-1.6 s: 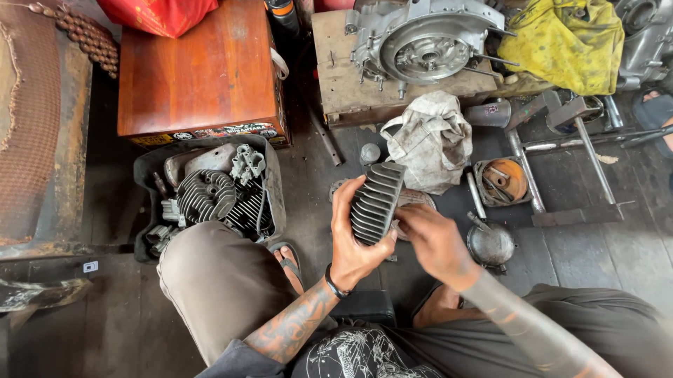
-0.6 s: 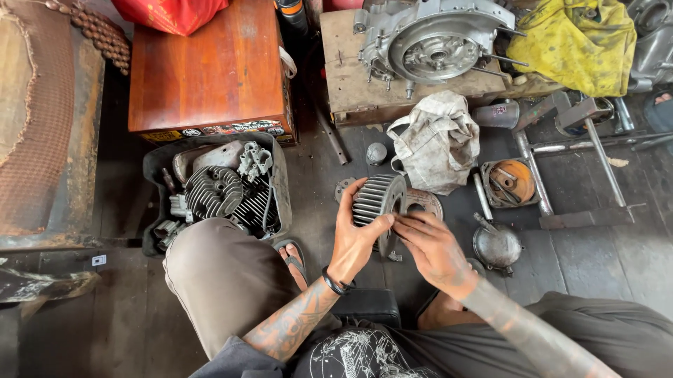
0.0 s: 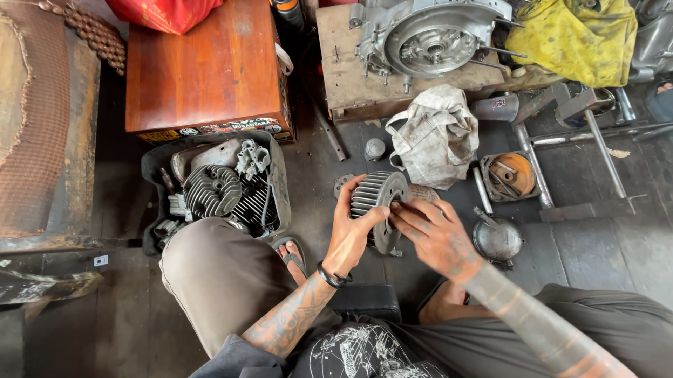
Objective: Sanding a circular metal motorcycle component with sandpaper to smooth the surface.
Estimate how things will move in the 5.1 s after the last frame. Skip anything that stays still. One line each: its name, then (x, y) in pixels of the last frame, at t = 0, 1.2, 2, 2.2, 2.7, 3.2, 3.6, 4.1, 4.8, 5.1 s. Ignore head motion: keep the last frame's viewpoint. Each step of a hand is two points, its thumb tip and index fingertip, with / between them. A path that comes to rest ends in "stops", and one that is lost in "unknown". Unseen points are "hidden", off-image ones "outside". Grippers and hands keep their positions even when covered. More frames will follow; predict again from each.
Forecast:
round finned metal cylinder head: (380, 207) (380, 205) (383, 202) (384, 201) (388, 201) (392, 209) (396, 211) (398, 213) (394, 206) (401, 192)
dark red sandpaper piece: hidden hidden hidden (399, 232) (402, 226) (410, 237) (407, 224) (423, 217) (406, 228) (407, 225)
left hand: (388, 209)/(369, 177) (391, 215)/(370, 173) (386, 204)/(372, 166) (387, 206)/(374, 165) (386, 200)/(375, 166) (392, 208)/(383, 168) (381, 207)/(381, 177) (372, 202)/(386, 181) (377, 202)/(376, 175) (384, 207)/(374, 153)
right hand: (405, 221)/(390, 211) (408, 232)/(390, 213) (409, 228)/(391, 217) (409, 239)/(394, 219) (411, 236)/(395, 219) (416, 247)/(399, 229) (416, 235)/(401, 221) (428, 222)/(407, 212) (419, 235)/(403, 222) (420, 231)/(404, 215)

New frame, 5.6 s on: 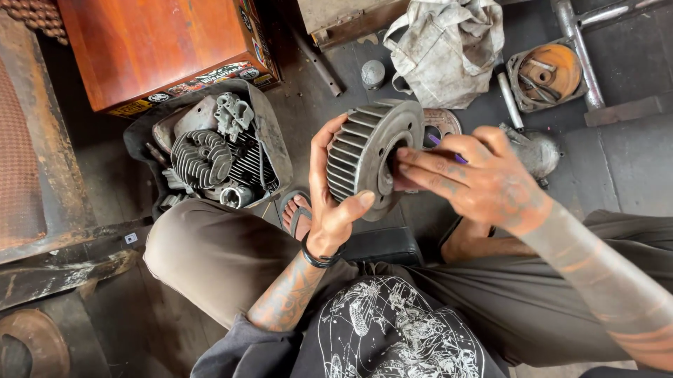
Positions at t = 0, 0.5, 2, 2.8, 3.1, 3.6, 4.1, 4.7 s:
round finned metal cylinder head: (375, 158) (377, 159) (392, 173) (390, 173) (396, 171) (396, 170) (401, 181) (406, 181)
dark red sandpaper piece: (408, 176) (412, 169) (432, 191) (425, 190) (427, 189) (428, 185) (439, 200) (434, 202)
left hand: (370, 199)/(343, 117) (374, 178)/(349, 119) (394, 196)/(371, 135) (396, 198)/(369, 135) (399, 195)/(372, 133) (401, 194)/(375, 136) (405, 194)/(385, 137) (405, 197)/(392, 136)
right hand: (419, 181)/(398, 168) (424, 171)/(404, 157) (401, 174)/(409, 130) (406, 176)/(420, 132) (414, 163)/(425, 129) (417, 165)/(426, 136) (404, 194)/(418, 158) (419, 185)/(444, 164)

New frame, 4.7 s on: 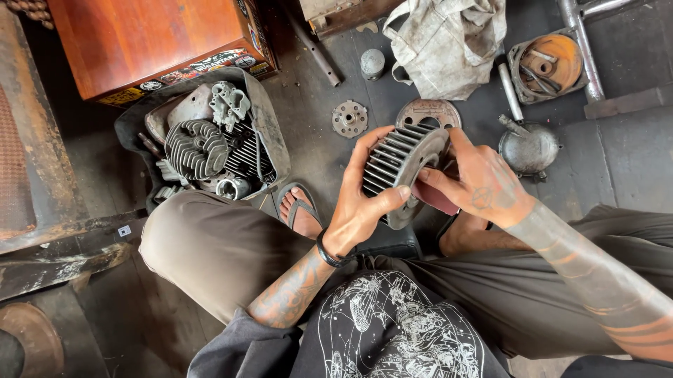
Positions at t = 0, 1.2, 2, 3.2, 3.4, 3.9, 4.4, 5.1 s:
round finned metal cylinder head: (406, 173) (401, 169) (403, 170) (407, 175) (403, 175) (406, 176) (407, 177) (388, 173)
dark red sandpaper piece: (434, 195) (428, 184) (431, 183) (435, 185) (441, 190) (439, 189) (436, 186) (534, 152)
left hand: (405, 190)/(392, 127) (403, 180)/(384, 125) (402, 179)/(391, 129) (402, 185)/(395, 133) (401, 190)/(390, 128) (397, 184)/(394, 131) (397, 180)/(396, 139) (313, 156)/(341, 144)
right hand: (419, 178)/(444, 156) (416, 165)/(432, 141) (415, 173)/(436, 153) (416, 177)/(441, 157) (423, 174)/(434, 151) (423, 176)/(448, 158) (423, 178)/(441, 158) (528, 134)/(515, 123)

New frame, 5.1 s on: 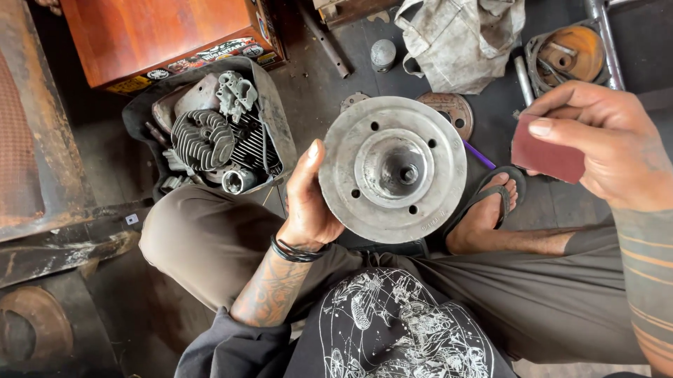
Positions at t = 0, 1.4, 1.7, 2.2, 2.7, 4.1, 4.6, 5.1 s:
round finned metal cylinder head: (392, 169) (394, 193) (394, 197) (395, 204) (377, 178) (382, 176) (382, 175) (381, 171)
dark red sandpaper piece: (547, 150) (535, 157) (540, 154) (546, 153) (508, 170) (431, 203) (428, 206) (430, 192)
left hand: (315, 150)/(345, 138) (316, 160)/(363, 152) (316, 158)/(360, 163) (317, 165)/(354, 177) (323, 179)/(363, 128) (372, 192)/(371, 126) (383, 189)/(374, 128) (379, 184)/(373, 129)
right hand: (541, 131)/(527, 119) (536, 139)/(532, 123) (544, 135)/(540, 119) (552, 132)/(545, 116) (512, 159)/(508, 140) (441, 203)/(420, 179) (425, 200)/(424, 182) (442, 195)/(424, 174)

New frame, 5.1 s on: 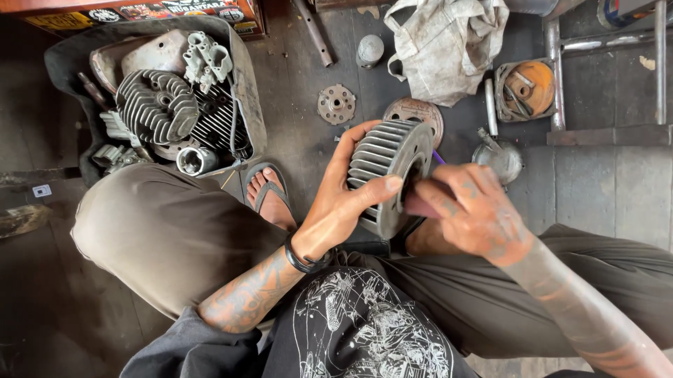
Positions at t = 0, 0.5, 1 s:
left hand: (391, 188)/(383, 128) (398, 179)/(384, 130) (387, 166)/(377, 123)
right hand: (432, 205)/(421, 182) (441, 193)/(416, 186) (440, 188)/(412, 185)

